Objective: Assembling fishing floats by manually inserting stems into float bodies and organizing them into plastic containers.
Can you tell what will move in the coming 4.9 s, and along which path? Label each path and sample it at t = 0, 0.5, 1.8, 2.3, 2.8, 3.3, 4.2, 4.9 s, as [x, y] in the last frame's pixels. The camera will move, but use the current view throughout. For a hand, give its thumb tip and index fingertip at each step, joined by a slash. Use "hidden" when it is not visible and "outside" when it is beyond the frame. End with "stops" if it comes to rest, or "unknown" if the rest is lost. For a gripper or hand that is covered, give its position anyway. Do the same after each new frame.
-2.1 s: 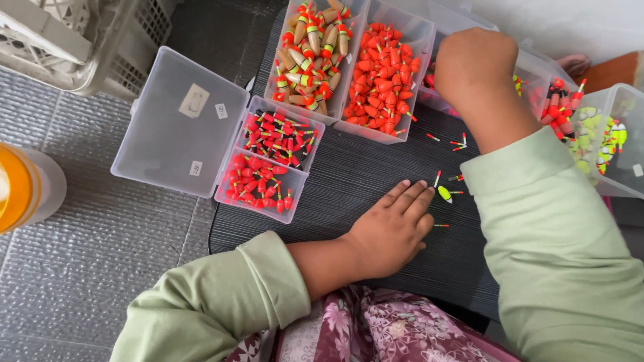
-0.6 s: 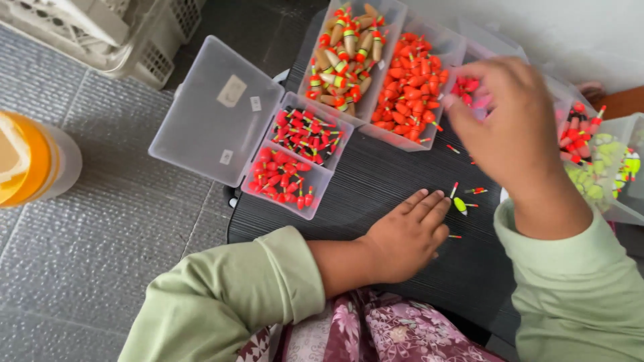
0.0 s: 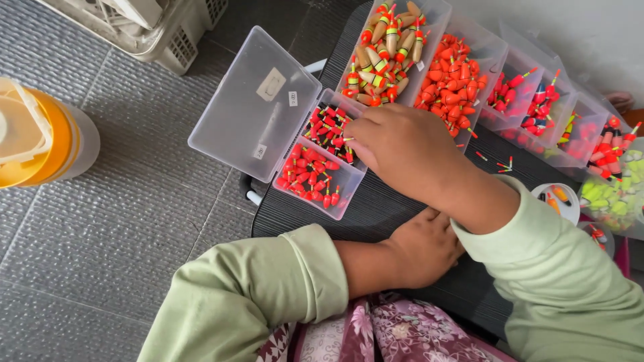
neon yellow float body: hidden [488, 282] [496, 267] [491, 266] [493, 267] [480, 261] [479, 244] [471, 225]
slim red and black float: hidden [470, 188] [521, 278] [521, 276] [521, 280] [502, 262] [492, 239] [379, 133]
left hand: [459, 260]/[458, 238] [508, 286]/[491, 269] [527, 277]/[527, 288] [522, 277]/[514, 287] [521, 279]/[521, 300] [501, 264]/[503, 267] [470, 247]/[478, 236] [474, 227]/[466, 230]
right hand: [350, 140]/[359, 141] [494, 189]/[491, 188] [563, 288]/[568, 286] [547, 285]/[541, 279] [542, 278]/[529, 278] [511, 258]/[510, 257] [501, 234]/[496, 240] [391, 137]/[395, 126]

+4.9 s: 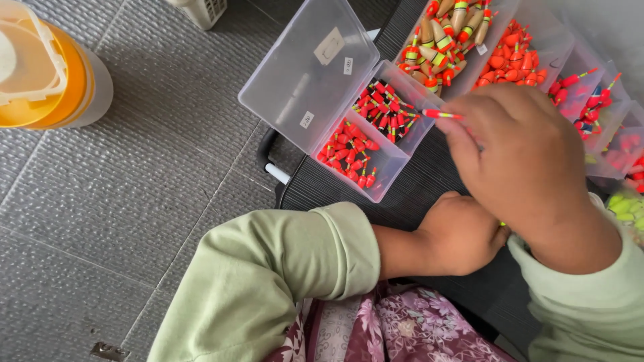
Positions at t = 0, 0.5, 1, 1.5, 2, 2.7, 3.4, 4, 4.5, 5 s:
neon yellow float body: [502, 223] hidden hidden hidden [491, 192] [521, 239] [542, 239] [534, 251] [538, 247] [524, 231]
round red float: hidden hidden hidden hidden [496, 173] [546, 246] [568, 253] [559, 261] [557, 260] [541, 235]
left hand: [507, 225]/[494, 227] [471, 207]/[462, 206] [437, 202]/[433, 196] [409, 193]/[406, 181] [505, 197]/[510, 195] [555, 253]/[548, 255] [579, 259]/[566, 265] [569, 266]/[553, 272] [574, 262]/[553, 275] [556, 243]/[533, 250]
right hand: [448, 120]/[454, 108] [387, 168]/[379, 163] [372, 144]/[390, 160] [358, 144]/[355, 158] [512, 171]/[511, 169] [560, 244]/[554, 244] [617, 259]/[583, 260] [592, 267]/[570, 261] [583, 268]/[569, 263] [558, 236]/[550, 236]

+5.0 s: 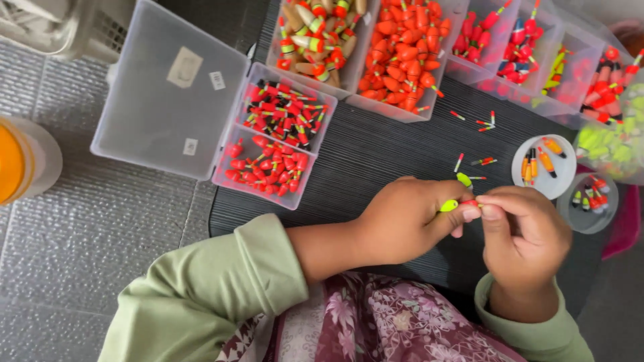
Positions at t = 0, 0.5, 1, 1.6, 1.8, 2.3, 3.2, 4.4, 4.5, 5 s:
neon yellow float body: [449, 205] [434, 172] [443, 160] [434, 159] [431, 158] [424, 158] [423, 156] [438, 177] [437, 177] [443, 177]
round red float: [470, 204] [466, 152] hidden hidden hidden hidden hidden hidden hidden hidden
wooden float with orange cap: hidden hidden hidden hidden hidden hidden [321, 16] [472, 180] stops
yellow and white float stem: hidden hidden hidden hidden hidden hidden [345, 10] [480, 173] [489, 183] [521, 182]
left hand: [476, 213]/[466, 223] [445, 181]/[448, 159] [439, 160]/[439, 154] [436, 162]/[439, 159] [434, 166]/[436, 159] [428, 160]/[425, 158] [431, 153]/[427, 153] [470, 182]/[473, 191] [465, 182]/[470, 200] [473, 182]/[486, 178]
right hand: [489, 202]/[485, 202] [479, 153]/[480, 154] [322, 121]/[319, 123] [303, 139]/[313, 125] [311, 108]/[298, 87] [300, 39]/[304, 29] [345, 10]/[337, 3] [491, 168]/[480, 180] [523, 171]/[506, 181] [534, 174]/[527, 171]

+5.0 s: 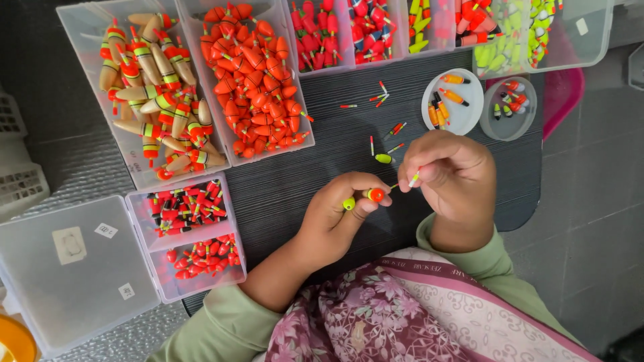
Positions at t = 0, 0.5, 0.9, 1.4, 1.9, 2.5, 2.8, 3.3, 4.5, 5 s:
neon yellow float body: [349, 203] [356, 191] [358, 190] [367, 192] [368, 192] [370, 194] [374, 193] [574, 38] hidden hidden
wooden float with orange cap: [374, 195] [370, 175] [369, 174] [377, 177] [376, 175] [378, 177] [381, 175] [345, 165] [344, 158] [345, 159]
yellow and white float stem: [414, 179] [361, 191] [357, 191] [369, 194] [375, 195] [382, 196] [385, 196] [596, 39] hidden hidden
white stem with red tip: [371, 146] [371, 146] [371, 146] [371, 146] [371, 146] [371, 146] [371, 146] [371, 146] [377, 81] [340, 123]
left hand: [375, 197]/[386, 185] [365, 183]/[368, 166] [366, 183]/[368, 164] [363, 188]/[370, 170] [365, 186]/[371, 169] [367, 186]/[372, 171] [373, 190]/[376, 172] [340, 170]/[349, 157] [343, 165]/[344, 154] [346, 168]/[344, 155]
right hand: [421, 168]/[415, 165] [361, 188]/[368, 186] [364, 180]/[360, 187] [367, 193]/[363, 181] [377, 189]/[369, 186] [380, 196]/[377, 192] [375, 197]/[375, 187] [576, 56]/[600, 40] [395, 88]/[393, 81] [392, 84]/[394, 86]

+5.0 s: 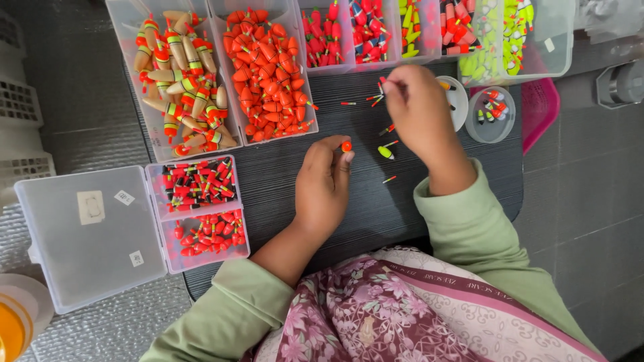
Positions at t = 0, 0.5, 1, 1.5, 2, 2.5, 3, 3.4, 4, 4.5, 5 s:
wooden float with orange cap: [346, 147] [349, 147] [351, 146] [354, 149] [356, 151] [365, 160] [398, 213] [373, 171] [370, 171] [371, 170] [378, 177]
white stem with red tip: [341, 116] [307, 151] stops
thin red-tipped float stem: hidden hidden [388, 90] [364, 146] [362, 148] [375, 158] [387, 168] [396, 176] hidden hidden hidden
short red and yellow float stem: [348, 104] [348, 104] [348, 104] [348, 104] [348, 104] [348, 104] [348, 104] [348, 104] [364, 137] [378, 167] [386, 176]
left hand: [346, 154]/[345, 144] [350, 154]/[347, 146] [352, 152]/[349, 142] [357, 153]/[353, 146] [358, 154]/[356, 148] [371, 164]/[367, 159] [397, 206]/[396, 203] [376, 173]/[375, 172] [371, 174]/[370, 163] [374, 172]/[374, 165] [381, 178]/[377, 174]
right hand: [389, 84]/[391, 86] [389, 108]/[384, 105] [391, 86]/[388, 82] [369, 143]/[367, 140] [363, 143]/[362, 142] [379, 157]/[376, 162] [407, 212]/[401, 216] [404, 153]/[404, 149] [376, 129]/[368, 116] [384, 164]/[382, 162] [389, 171]/[390, 170]

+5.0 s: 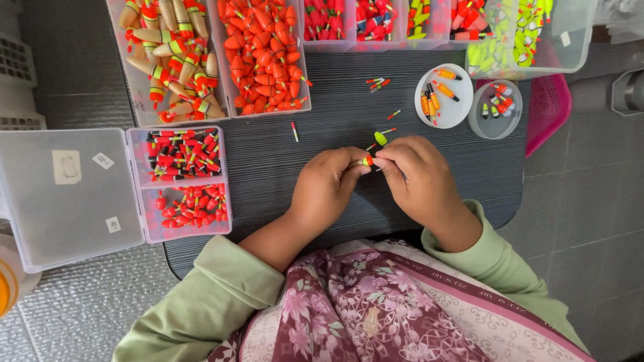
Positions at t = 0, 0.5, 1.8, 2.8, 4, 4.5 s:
wooden float with orange cap: [366, 161] [370, 175] [190, 95] hidden hidden hidden
neon yellow float with dark tip: [380, 139] [380, 139] [380, 139] [380, 140] [349, 164] [365, 183]
left hand: [369, 162]/[365, 158] [371, 175]/[369, 172] [366, 177]/[365, 156] [383, 209]/[379, 207] [350, 172]/[341, 163] [365, 190]/[362, 177]
right hand: [377, 156]/[378, 155] [382, 167]/[379, 181] [199, 113]/[198, 106] [388, 150]/[391, 136] outside outside

